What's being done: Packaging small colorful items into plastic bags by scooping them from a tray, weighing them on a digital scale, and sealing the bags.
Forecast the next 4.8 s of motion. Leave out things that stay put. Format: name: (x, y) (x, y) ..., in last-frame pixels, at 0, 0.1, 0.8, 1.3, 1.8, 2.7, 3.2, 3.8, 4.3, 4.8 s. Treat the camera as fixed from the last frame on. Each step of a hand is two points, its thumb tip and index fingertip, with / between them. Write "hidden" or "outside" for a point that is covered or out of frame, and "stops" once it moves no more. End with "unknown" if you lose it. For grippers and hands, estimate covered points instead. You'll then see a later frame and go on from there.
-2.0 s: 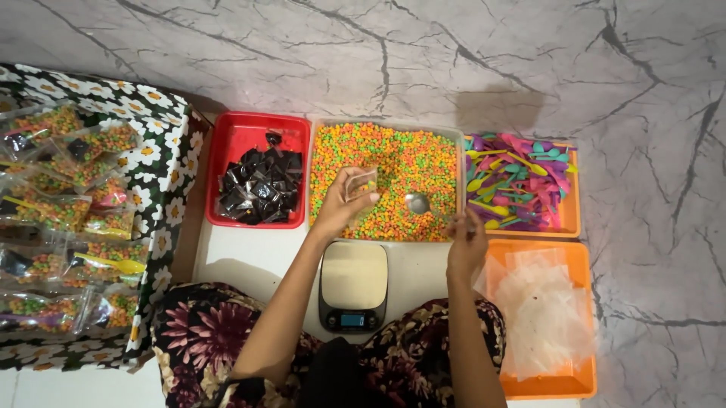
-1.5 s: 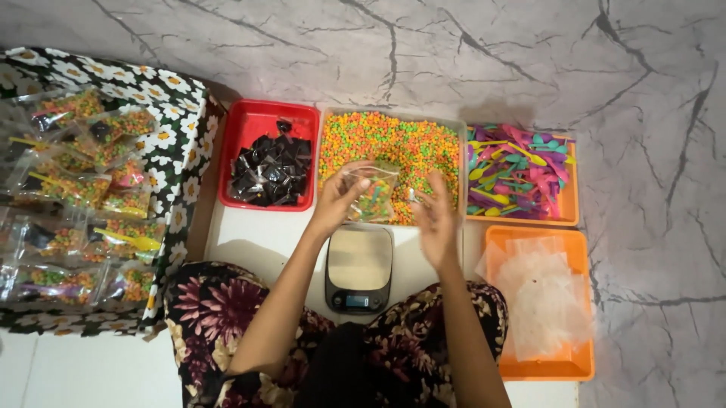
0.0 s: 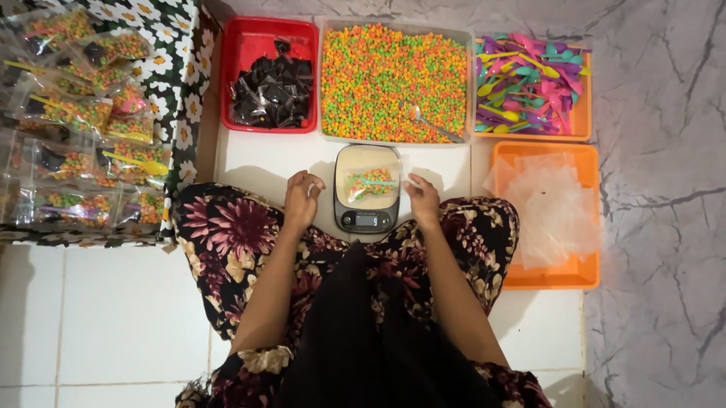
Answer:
clear bag with teal spoon: (372, 184) (372, 184) (372, 184) (372, 184) (375, 184) (321, 100) (301, 82) (297, 83) (292, 82) (301, 83)
small dark sachet: hidden hidden hidden hidden hidden hidden hidden hidden (269, 110) (256, 97)
left hand: (318, 183)/(324, 189) (316, 183)/(321, 189) (320, 188)/(318, 191) (321, 185)/(313, 187) (302, 170)/(307, 168) (272, 127)/(274, 119) (279, 115)/(282, 115) (287, 129)/(283, 121) (296, 128)/(285, 116) (280, 110)/(276, 106)
right hand: (404, 182)/(410, 175) (406, 182)/(414, 174) (423, 179)/(432, 171) (417, 179)/(427, 171) (407, 184)/(413, 180) (351, 118)/(353, 113) (336, 100)/(335, 96) (333, 99)/(333, 96) stops

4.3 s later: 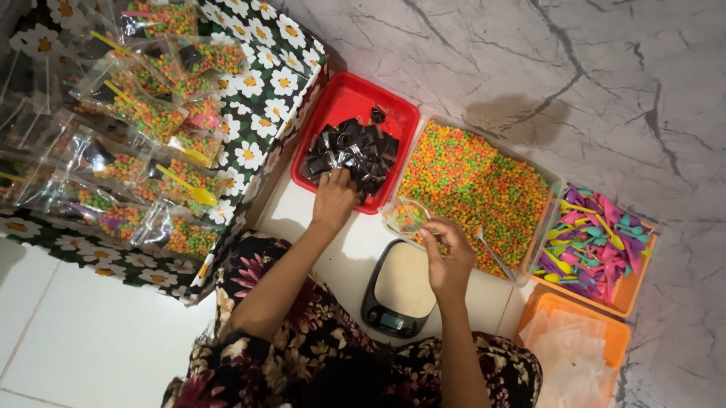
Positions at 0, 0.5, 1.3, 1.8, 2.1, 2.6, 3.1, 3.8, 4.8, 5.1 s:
clear bag with teal spoon: (406, 216) (422, 230) (484, 358) outside outside (483, 406) (475, 398) (464, 407) outside outside
small dark sachet: (338, 176) (338, 171) (472, 333) (479, 372) (470, 367) (450, 345) (438, 348) hidden hidden hidden
left hand: (356, 202)/(351, 188) (355, 192)/(353, 187) (475, 317)/(479, 313) (492, 369)/(485, 358) (470, 365)/(461, 360) (454, 339)/(451, 334) (425, 330)/(436, 308) (430, 340)/(427, 335) (437, 354)/(450, 333) (453, 371)/(458, 349)
right hand: (422, 227)/(424, 223) (427, 235)/(429, 229) (457, 331)/(467, 330) (460, 356)/(470, 357) (462, 359)/(472, 360) (458, 356)/(467, 359) (457, 364)/(460, 372) (437, 366)/(437, 358) (454, 376)/(447, 361) (469, 372)/(477, 364)

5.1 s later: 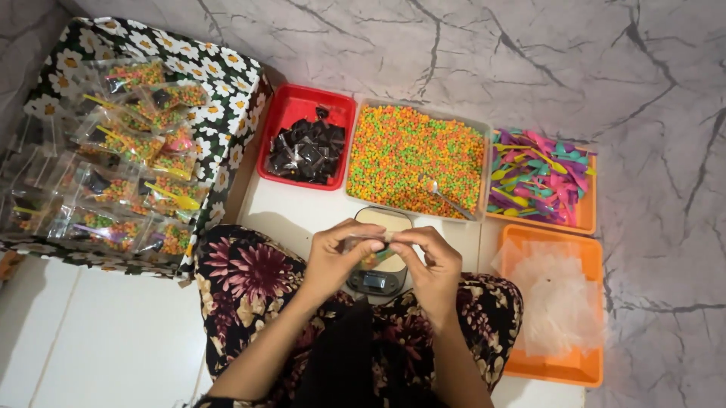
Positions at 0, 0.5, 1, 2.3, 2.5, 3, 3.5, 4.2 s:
clear bag with teal spoon: (379, 252) (381, 264) (374, 275) (99, 196) (56, 162) (72, 101) (104, 111) (104, 111)
left hand: (384, 248)/(385, 232) (388, 250)/(389, 239) (384, 252)/(380, 246) (45, 204)/(43, 208) (6, 166)/outside (60, 108)/(19, 108) (128, 177)/(122, 168) (338, 253)/(338, 247)
right hand: (393, 241)/(394, 231) (395, 249)/(410, 236) (383, 247)/(401, 234) unknown

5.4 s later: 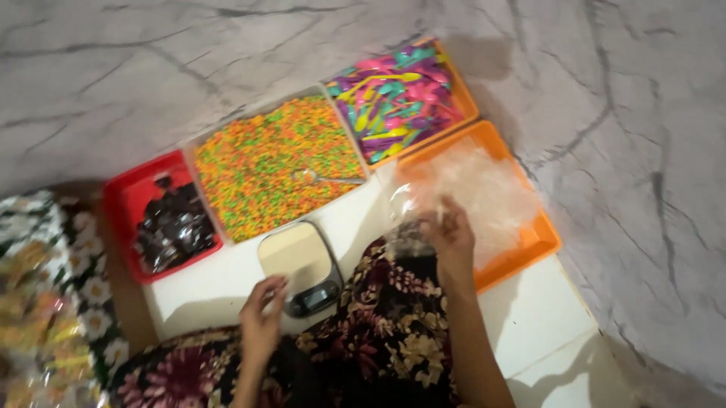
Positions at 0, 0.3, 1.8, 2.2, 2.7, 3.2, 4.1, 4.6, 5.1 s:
clear bag with purple spoon: (411, 215) (348, 253) (320, 276) (309, 268) (304, 302) (311, 258) (338, 220) (344, 218) (330, 222)
left hand: (285, 293)/(283, 279) (301, 281)/(312, 258) (311, 318)/(297, 264) (289, 318)/(284, 269) (324, 332)/(330, 291) (333, 268)/(316, 238) (356, 234)/(341, 199) (363, 232)/(348, 194) (350, 232)/(332, 196)
right hand: (425, 228)/(442, 198) (367, 262)/(372, 230) (315, 291)/(331, 291) (315, 289)/(329, 289) (320, 318)/(329, 322) (404, 164)/(400, 154) (416, 124)/(417, 118) (414, 123)/(414, 118) (414, 109)/(419, 108)

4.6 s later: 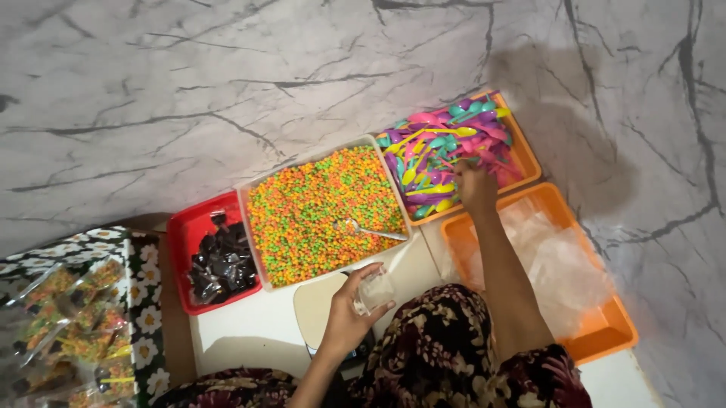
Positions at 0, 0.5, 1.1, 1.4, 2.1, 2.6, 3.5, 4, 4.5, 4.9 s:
metal spoon: (374, 231) (374, 231) (374, 231) (374, 231) (374, 231) (374, 231) (373, 233) (367, 223) (351, 228) (353, 201)
clear bag with purple spoon: (373, 291) (359, 295) (334, 328) (310, 343) (268, 384) (276, 376) (292, 314) (264, 290) (258, 298) (285, 247)
purple plastic spoon: hidden hidden (399, 265) (313, 333) (251, 382) (270, 388) (292, 310) (270, 295) (258, 296) hidden
left hand: (392, 308)/(380, 267) (378, 308)/(364, 268) (354, 341)/(337, 300) (332, 361)/(318, 314) (274, 396)/(299, 344) (293, 384)/(300, 351) (312, 323)/(303, 299) (289, 289)/(276, 269) (283, 300)/(258, 279) (305, 260)/(277, 233)
right hand: (460, 180)/(460, 174) (461, 166)/(466, 164) (411, 277)/(401, 267) (340, 326)/(325, 325) (254, 358)/(243, 366) (289, 349)/(287, 360) (372, 244)/(369, 237) (384, 229)/(380, 221) (360, 217)/(359, 212) (357, 181)/(358, 164)

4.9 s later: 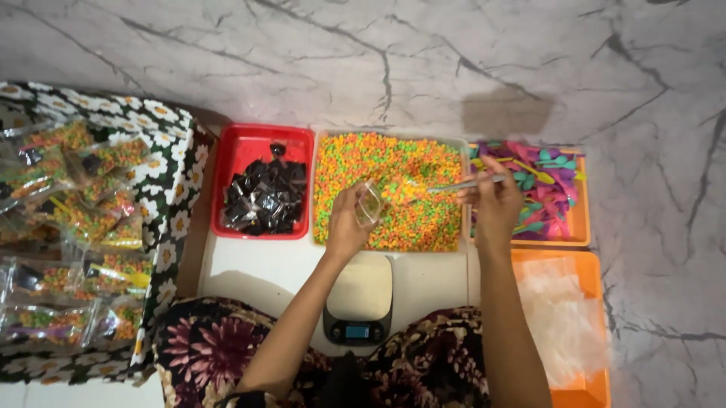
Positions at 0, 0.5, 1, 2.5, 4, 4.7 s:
metal spoon: (445, 188) (430, 190) (405, 221) (406, 215) (454, 217) (439, 216)
clear bag with purple spoon: (369, 204) (382, 194) (335, 214) (350, 203) (367, 202) (355, 216)
left hand: (383, 225)/(367, 187) (395, 206)/(384, 174) (366, 225)/(339, 193) (375, 224)/(353, 182) (365, 190)/(369, 163) (367, 209)/(357, 174)
right hand: (484, 175)/(489, 159) (452, 199)/(456, 179) (428, 216)/(431, 203) (434, 213)/(438, 204) (475, 223)/(479, 212) (475, 216)/(481, 207)

